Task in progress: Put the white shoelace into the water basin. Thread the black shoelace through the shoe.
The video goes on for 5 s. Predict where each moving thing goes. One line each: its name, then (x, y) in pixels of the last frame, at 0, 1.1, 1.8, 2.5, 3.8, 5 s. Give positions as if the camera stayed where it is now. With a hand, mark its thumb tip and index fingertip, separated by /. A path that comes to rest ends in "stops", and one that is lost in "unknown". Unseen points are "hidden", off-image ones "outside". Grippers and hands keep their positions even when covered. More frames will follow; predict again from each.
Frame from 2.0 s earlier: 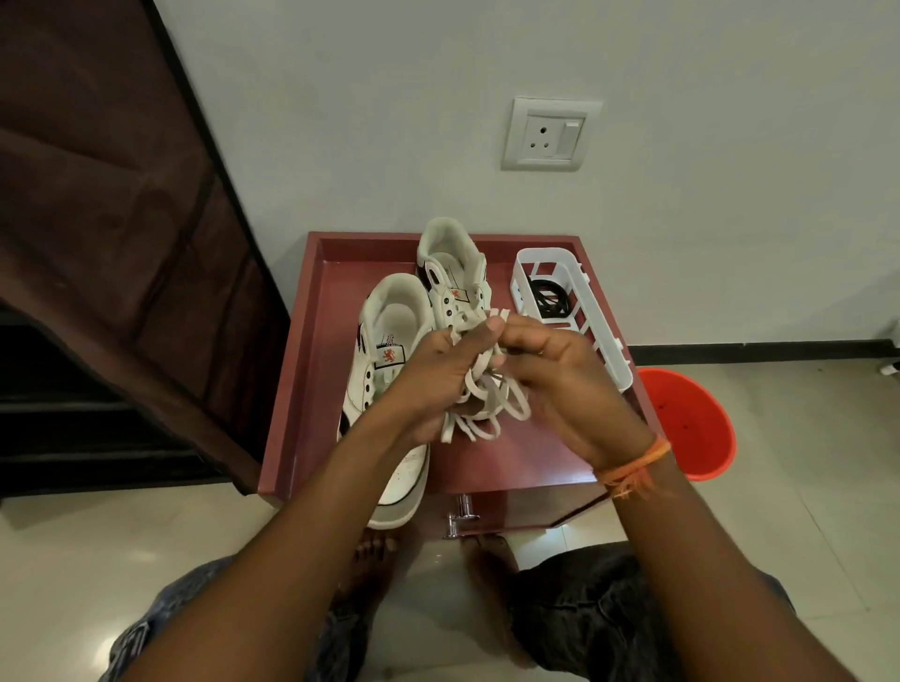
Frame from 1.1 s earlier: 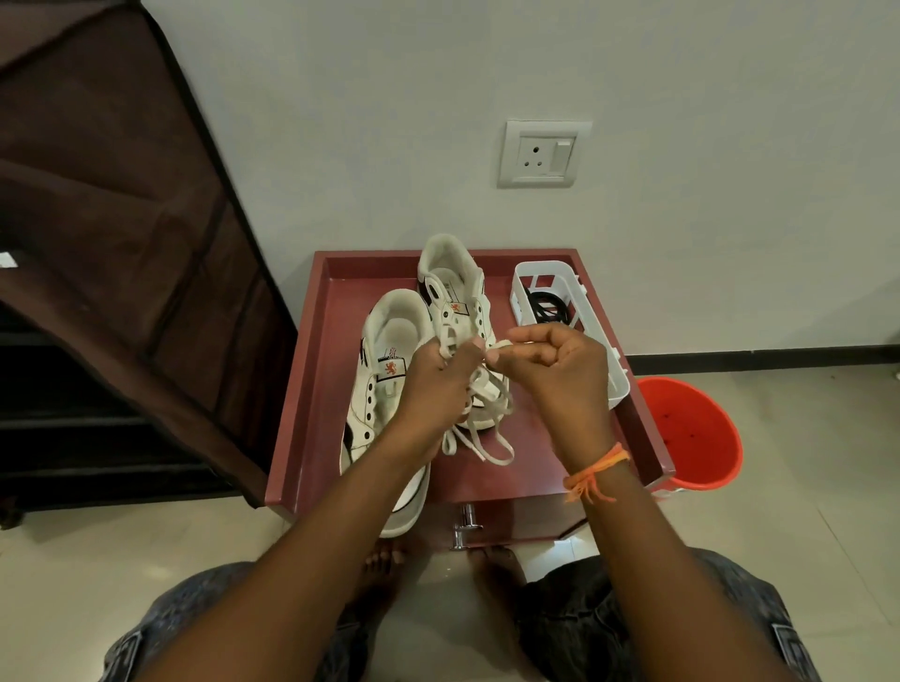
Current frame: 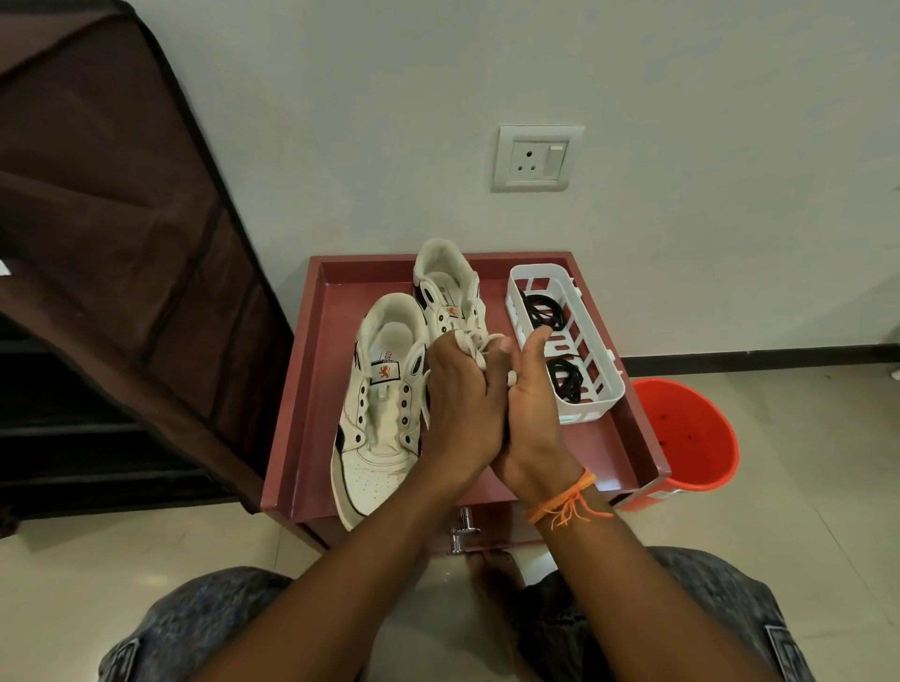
white shoelace: (485, 354) (554, 363) (691, 425) (681, 426) hidden hidden
black shoelace: (564, 378) (564, 378) (564, 378) (575, 377) (513, 329) (455, 375)
white sneaker: (451, 312) (451, 312) (451, 312) (451, 312) (458, 330) (465, 382)
left hand: (502, 339)/(477, 342) (556, 356)/(548, 364) (631, 399)/(636, 401) (563, 383)/(568, 374) (481, 379)/(436, 344) (424, 334)/(445, 343)
right hand: (536, 329)/(457, 332) (568, 331)/(526, 345) (697, 419)/(681, 420) (670, 316)/(664, 316) (547, 322)/(531, 310) (488, 345)/(476, 333)

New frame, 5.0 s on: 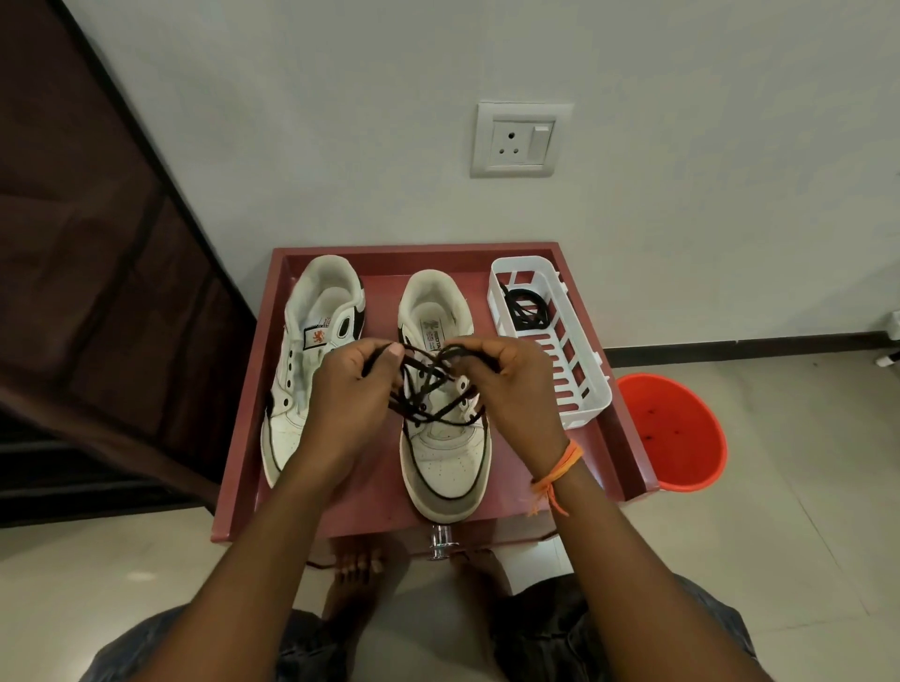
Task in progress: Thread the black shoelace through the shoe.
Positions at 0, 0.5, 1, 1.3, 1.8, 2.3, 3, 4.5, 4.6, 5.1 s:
black shoelace: (429, 385) (420, 396) (433, 447) (442, 429) (397, 508) (444, 485) (446, 539) (458, 541) stops
left hand: (391, 345)/(414, 354) (366, 320)/(401, 344) (432, 350)/(458, 373) (395, 378)/(405, 398) (417, 377)/(423, 395) (387, 381)/(398, 402) (426, 397)/(421, 401) (402, 415)/(404, 424) stops
right hand: (463, 356)/(449, 343) (507, 396)/(494, 390) (415, 365)/(394, 363) (514, 336)/(512, 354) (422, 393)/(408, 367) (521, 365)/(524, 341) (423, 414)/(412, 374) (450, 417)/(440, 417) (446, 418)/(436, 415) (432, 421)/(428, 420)

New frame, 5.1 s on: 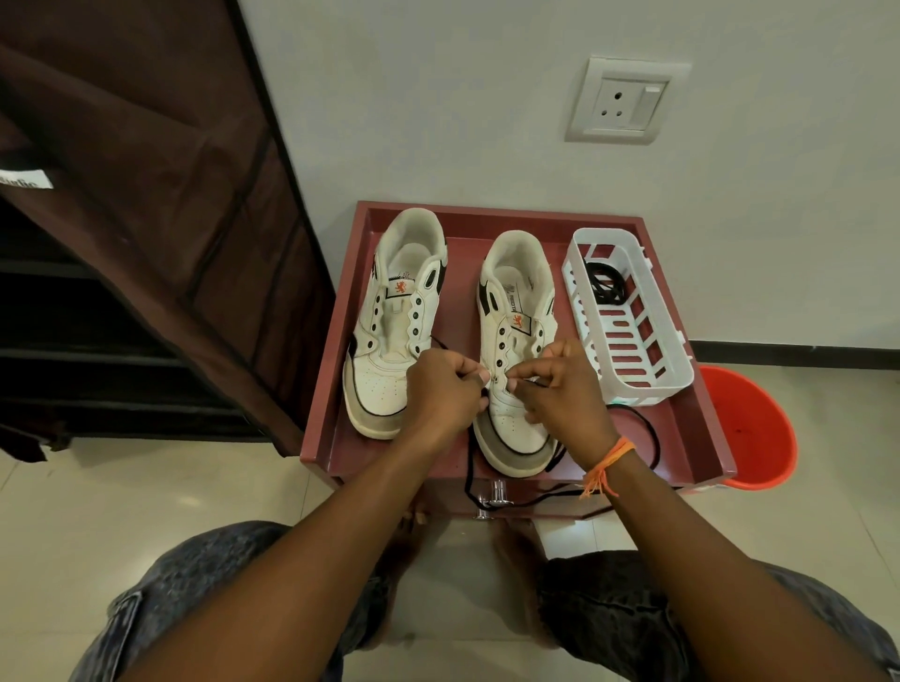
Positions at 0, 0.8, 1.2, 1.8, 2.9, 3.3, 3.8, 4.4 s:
left hand: (483, 370)/(487, 377) (482, 373)/(486, 378) (480, 372)/(493, 361) (478, 362)/(487, 373) (469, 379)/(463, 362) (473, 378)/(465, 362) (473, 382)/(489, 362) (449, 361)/(462, 348)
right hand: (508, 379)/(506, 377) (503, 377)/(502, 372) (504, 384)/(502, 378) (503, 383)/(505, 360) (492, 368)/(485, 337) (495, 368)/(489, 349) (498, 374)/(488, 346) (483, 386)/(479, 368)

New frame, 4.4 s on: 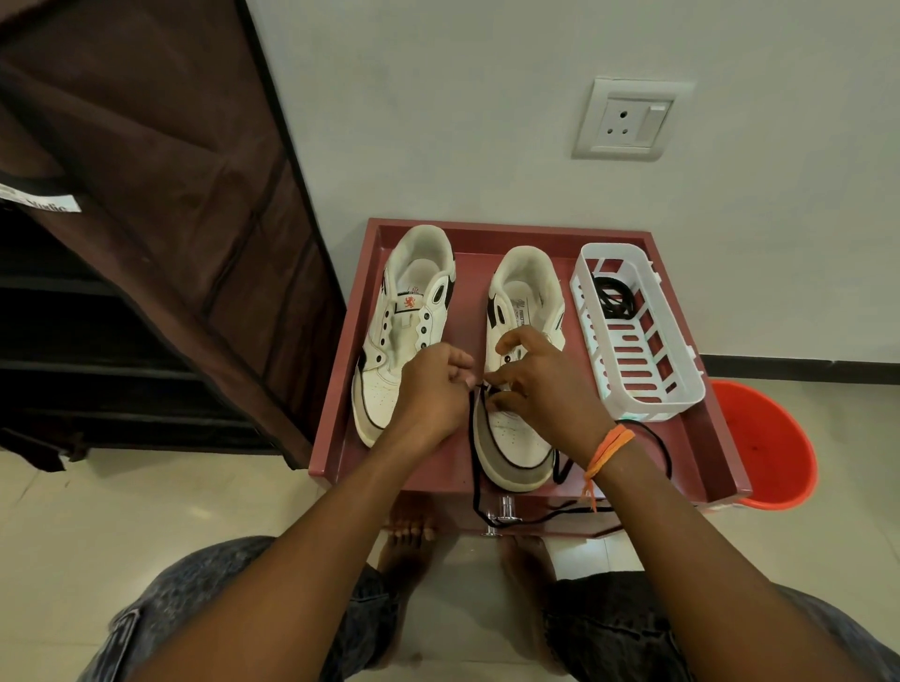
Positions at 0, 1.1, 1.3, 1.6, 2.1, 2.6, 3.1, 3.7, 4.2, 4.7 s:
black shoelace: (520, 519) (476, 486) (472, 400) (469, 392) (468, 387) (468, 385) (449, 368) (512, 398) (543, 389) (534, 325)
left hand: (456, 375)/(469, 362) (466, 370)/(475, 385) (379, 304)/(395, 313) (386, 308)/(392, 282) (415, 344)/(432, 354) (449, 351)/(459, 337) (338, 327)/(360, 331) (483, 393)/(490, 377) (503, 395)/(500, 362) (483, 314)/(503, 322)
right hand: (490, 401)/(486, 382) (504, 383)/(547, 358) (505, 386)/(548, 359) (504, 386)/(545, 360) (504, 386)/(546, 359) (503, 387)/(547, 361) (504, 386)/(547, 360) (542, 423)/(545, 421) (633, 347)/(618, 345) (619, 358)/(607, 367)

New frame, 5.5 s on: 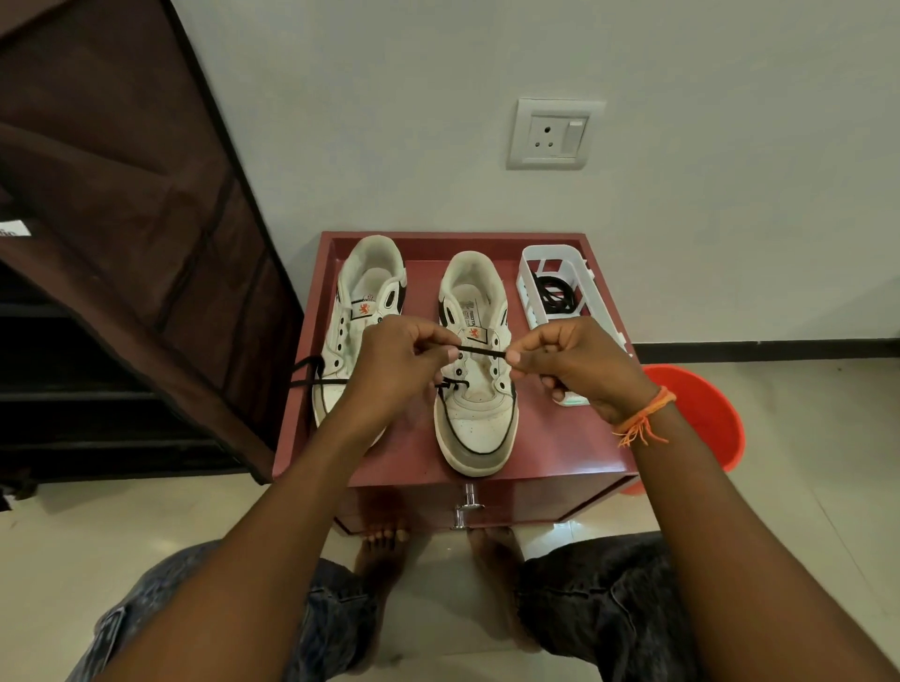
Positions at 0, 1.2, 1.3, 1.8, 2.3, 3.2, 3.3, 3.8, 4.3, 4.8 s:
black shoelace: (478, 352) (370, 382) (379, 382) (378, 383) (387, 385) (382, 383) (378, 384) (376, 377) (386, 382) (388, 381)
left hand: (454, 351)/(464, 341) (477, 371)/(477, 382) (479, 374)/(482, 387) (470, 375)/(490, 387) (476, 375)/(491, 385) (495, 373)/(497, 386) (489, 374)/(492, 386) (483, 375)/(489, 380) (488, 376)/(493, 388) (493, 380)/(490, 393)
right hand: (509, 355)/(508, 358) (490, 383)/(512, 396) (501, 382)/(513, 392) (516, 384)/(521, 371) (518, 384)/(518, 376) (503, 378)/(515, 395) (505, 380)/(518, 397) (514, 383)/(517, 388) stops

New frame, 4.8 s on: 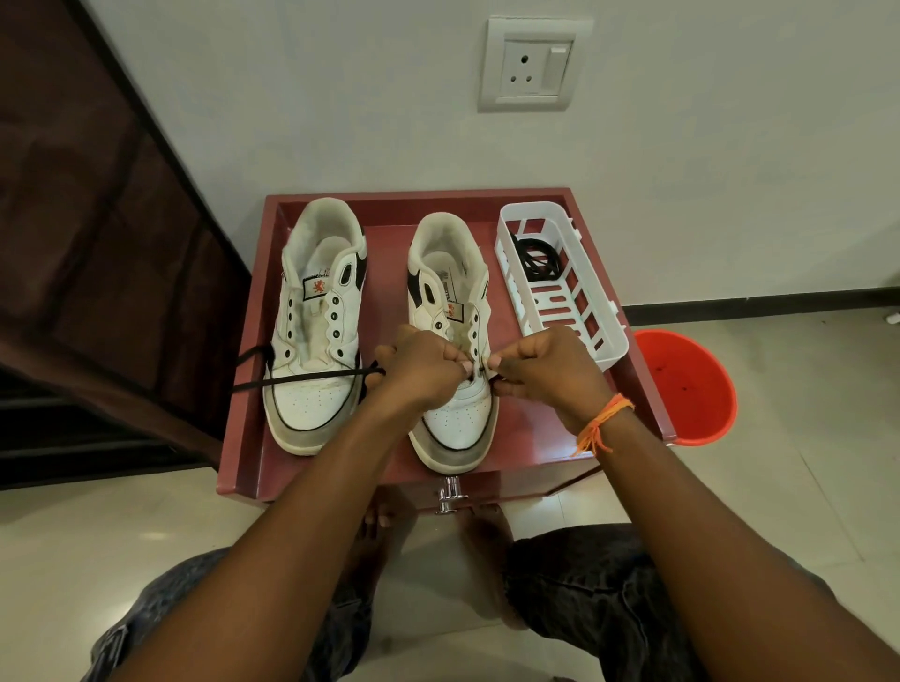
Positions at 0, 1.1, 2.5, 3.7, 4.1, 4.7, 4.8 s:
black shoelace: (349, 373) (346, 368) (330, 365) (339, 351) (346, 354) (357, 357) (360, 359)
left hand: (471, 364)/(467, 380) (464, 364)/(470, 370) (456, 352)/(461, 357) (464, 347)/(465, 355) (464, 321)/(469, 329) (471, 348)/(463, 358) (470, 348)/(462, 357)
right hand: (495, 365)/(496, 373) (492, 366)/(493, 371) (489, 373)/(483, 366) (484, 352)/(489, 376) (490, 354)/(485, 368) (484, 355)/(477, 363) (485, 355)/(478, 362)

